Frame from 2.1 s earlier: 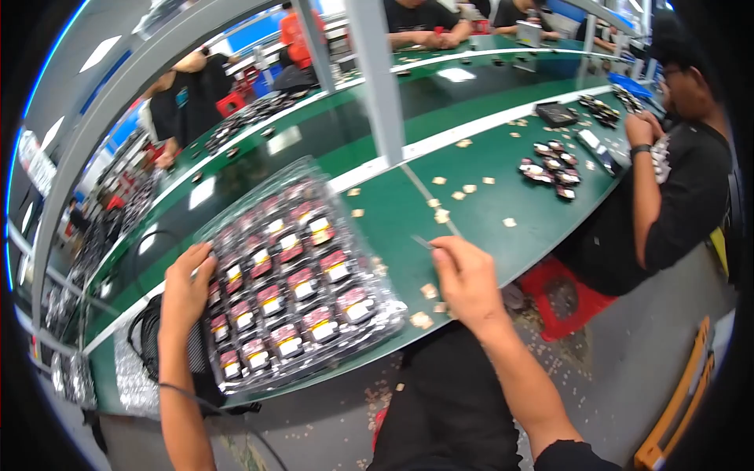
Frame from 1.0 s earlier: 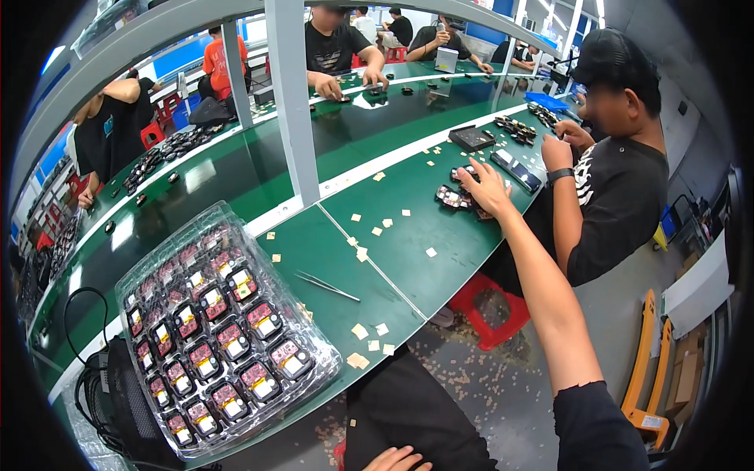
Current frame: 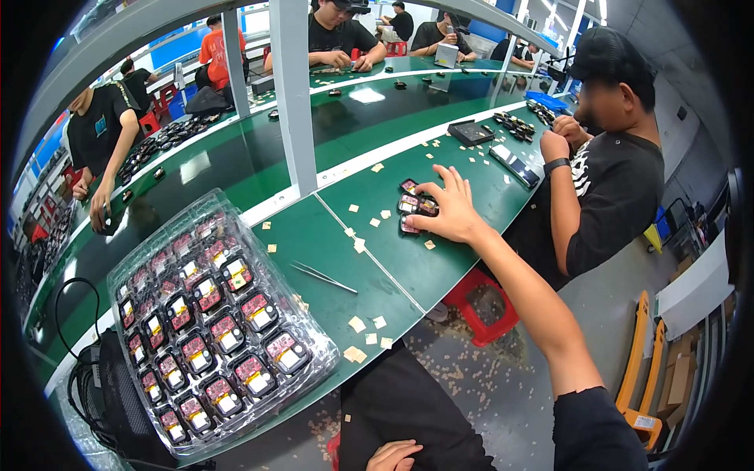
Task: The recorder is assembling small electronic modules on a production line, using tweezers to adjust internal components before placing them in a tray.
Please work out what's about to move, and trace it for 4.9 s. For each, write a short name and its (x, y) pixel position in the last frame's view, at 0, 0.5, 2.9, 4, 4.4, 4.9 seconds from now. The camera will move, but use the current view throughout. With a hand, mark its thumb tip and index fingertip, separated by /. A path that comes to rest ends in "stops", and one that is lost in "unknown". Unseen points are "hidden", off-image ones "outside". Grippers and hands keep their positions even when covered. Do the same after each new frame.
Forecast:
metal tweezers: (324, 277) (324, 277) hidden (375, 407) (370, 416) (369, 415)
pile of black and red modules: (418, 207) (422, 198) (340, 250) stops
black module with green-marked sticker: hidden hidden (392, 284) (353, 433) (348, 425) (355, 427)
left hand: (414, 458)/(419, 448) (411, 455)/(417, 448) (406, 448)/(415, 444) (325, 441)/(357, 407) (340, 441)/(332, 404) (348, 442)/(339, 407)
right hand: (411, 224)/(420, 188) (417, 207)/(424, 176) (402, 292)/(408, 272) (382, 421)/(357, 388) (390, 422)/(372, 407) (384, 420)/(377, 410)

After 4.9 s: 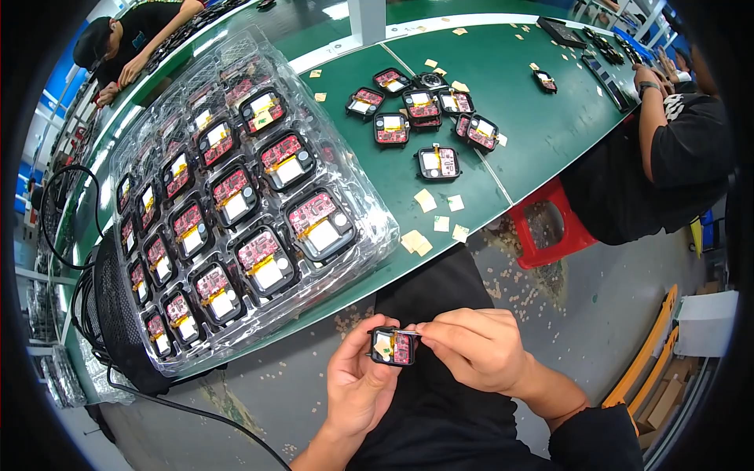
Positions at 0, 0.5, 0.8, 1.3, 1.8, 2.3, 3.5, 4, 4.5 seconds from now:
metal tweezers: (412, 332) (408, 328) (407, 330) (403, 328) (478, 246) (433, 185) (434, 191) (447, 265) (458, 347)
black module with green-marked sticker: (392, 346) (391, 344) (391, 343) (387, 343) (213, 401) (131, 168) (135, 174) (139, 168) (139, 168)
black module with red circuit board: (437, 162) (437, 162) (437, 162) (437, 162) (437, 162) (436, 161) (440, 192) (460, 309) (403, 365)
left hand: (381, 368)/(377, 314) (386, 367)/(373, 310) (384, 362)/(376, 311) (382, 363)/(372, 311) (198, 433)/(197, 362) (115, 160)/(115, 144) (135, 185)/(126, 161) (426, 398)/(428, 365) (427, 370)/(396, 356)
right hand: (429, 342)/(425, 328) (427, 336)/(422, 324) (431, 341)/(424, 325) (428, 339)/(417, 324) (474, 248)/(475, 234) (429, 206)/(442, 171) (433, 211)/(444, 185) (457, 336)/(470, 293) (422, 387)/(429, 357)

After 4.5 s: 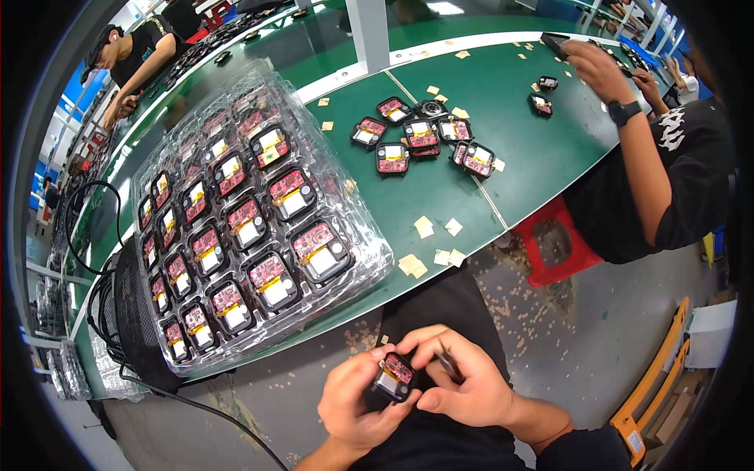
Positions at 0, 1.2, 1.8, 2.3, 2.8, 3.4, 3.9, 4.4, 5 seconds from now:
metal tweezers: (448, 363) (407, 357) (412, 358) (413, 360) (488, 203) hidden hidden (489, 384) (417, 337)
black module with red circuit board: (394, 377) (386, 371) (391, 371) (396, 371) (319, 414) (167, 172) (195, 165) (187, 162) (187, 162)
black module with red circuit board: (478, 159) (478, 159) (478, 159) (478, 159) (478, 159) (474, 164) (478, 168) (444, 380) (389, 356)
left hand: (420, 383)/(388, 368) (398, 395)/(370, 348) (401, 393)/(376, 346) (407, 390)/(382, 347) (316, 447)/(281, 373) (165, 166)/(166, 146) (194, 163)/(192, 150) (428, 423)/(398, 332) (399, 379)/(378, 333)
right hand: (412, 398)/(421, 371) (415, 362)/(419, 353) (421, 361)/(425, 352) (422, 362)/(424, 354) (477, 199)/(492, 170) (467, 176)/(489, 150) (470, 178)/(492, 154) (421, 407)/(446, 336) (434, 346)/(426, 323)

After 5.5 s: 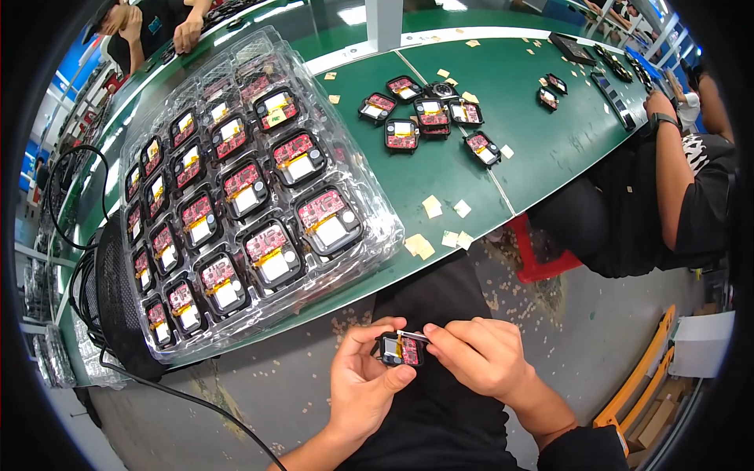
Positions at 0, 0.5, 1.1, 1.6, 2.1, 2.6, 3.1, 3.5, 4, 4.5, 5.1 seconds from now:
metal tweezers: (417, 337) (421, 340) (424, 342) (435, 340) (470, 150) (468, 153) (465, 150) (493, 167) (458, 399) (438, 367) (409, 348)
black module with red circuit board: (401, 350) (405, 351) (410, 352) (397, 382) (191, 319) hidden hidden hidden (219, 99) stops
black module with red circuit board: (482, 148) (482, 148) (482, 148) (482, 148) (476, 152) (476, 155) (475, 154) (497, 167) (424, 382) (389, 377) (391, 361)
left hand: (413, 373)/(386, 329) (420, 371)/(393, 329) (423, 373)/(397, 330) (415, 408)/(384, 356) (238, 350)/(178, 222) (205, 76)/(209, 70) (245, 139)/(225, 101) (262, 152)/(224, 94) (401, 423)/(401, 334) (367, 398)/(393, 334) (403, 392)/(375, 336)
right hand: (431, 347)/(433, 328) (434, 346)/(435, 335) (434, 347)/(437, 335) (447, 341)/(445, 329) (465, 160)/(482, 141) (462, 162)/(478, 143) (462, 162)/(476, 144) (476, 183)/(492, 151) (416, 407)/(423, 355) (432, 373)/(420, 343) (435, 358)/(423, 341)

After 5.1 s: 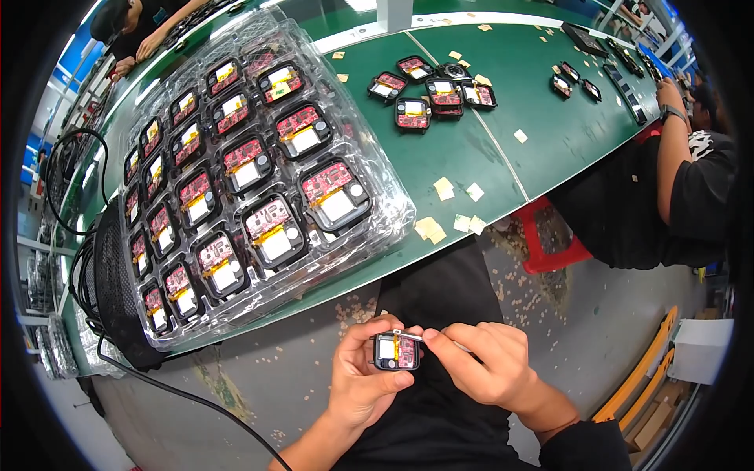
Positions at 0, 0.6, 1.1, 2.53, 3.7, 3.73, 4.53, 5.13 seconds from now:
metal tweezers: (416, 337) (417, 340) (417, 340) hidden (501, 394) (496, 394) (409, 331) (417, 337)
black module with red circuit board: (397, 351) (397, 353) (401, 352) (273, 60) (265, 50) stops
black module with red circuit board: (444, 93) (444, 93) (444, 93) (451, 142) (465, 387) (459, 385) (394, 352) (402, 358)
left hand: (409, 383)/(381, 324) (412, 382)/(386, 324) (416, 378)/(388, 322) (269, 56)/(261, 38) (453, 403)/(437, 323) (459, 419)/(434, 334) (389, 377)/(380, 314) (407, 379)/(391, 321)
right hand: (442, 348)/(431, 330) (433, 344)/(430, 333) (438, 345)/(432, 334) (428, 154)/(456, 140) (439, 403)/(467, 348) (437, 411)/(462, 355) (435, 336)/(429, 322) (431, 344)/(429, 331)

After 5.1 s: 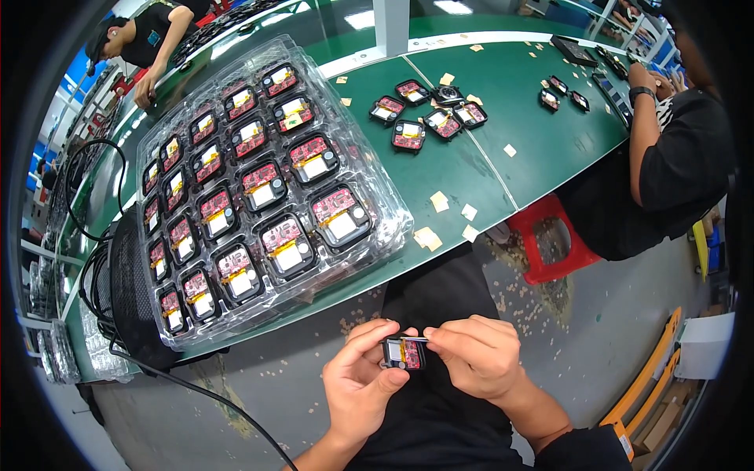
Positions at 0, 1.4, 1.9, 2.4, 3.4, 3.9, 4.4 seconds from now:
metal tweezers: (418, 339) (422, 339) (464, 262) hidden hidden hidden (453, 389)
black module with red circuit board: (404, 353) (409, 349) (305, 406) (135, 188) (138, 162) (142, 144) (142, 144)
black module with red circuit board: (408, 135) (408, 135) (408, 135) (420, 158) (415, 169) (453, 228) (369, 378)
left hand: (409, 376)/(393, 324) (413, 370)/(396, 322) (280, 457)/(269, 365) (121, 184)/(124, 158) (164, 152)/(161, 138) (297, 315)/(249, 254) (387, 430)/(367, 328)
right hand: (431, 346)/(429, 333) (446, 344)/(437, 333) (456, 264)/(466, 248) (408, 182)/(430, 166) (409, 187)/(427, 173) (456, 271)/(479, 241) (389, 424)/(406, 351)

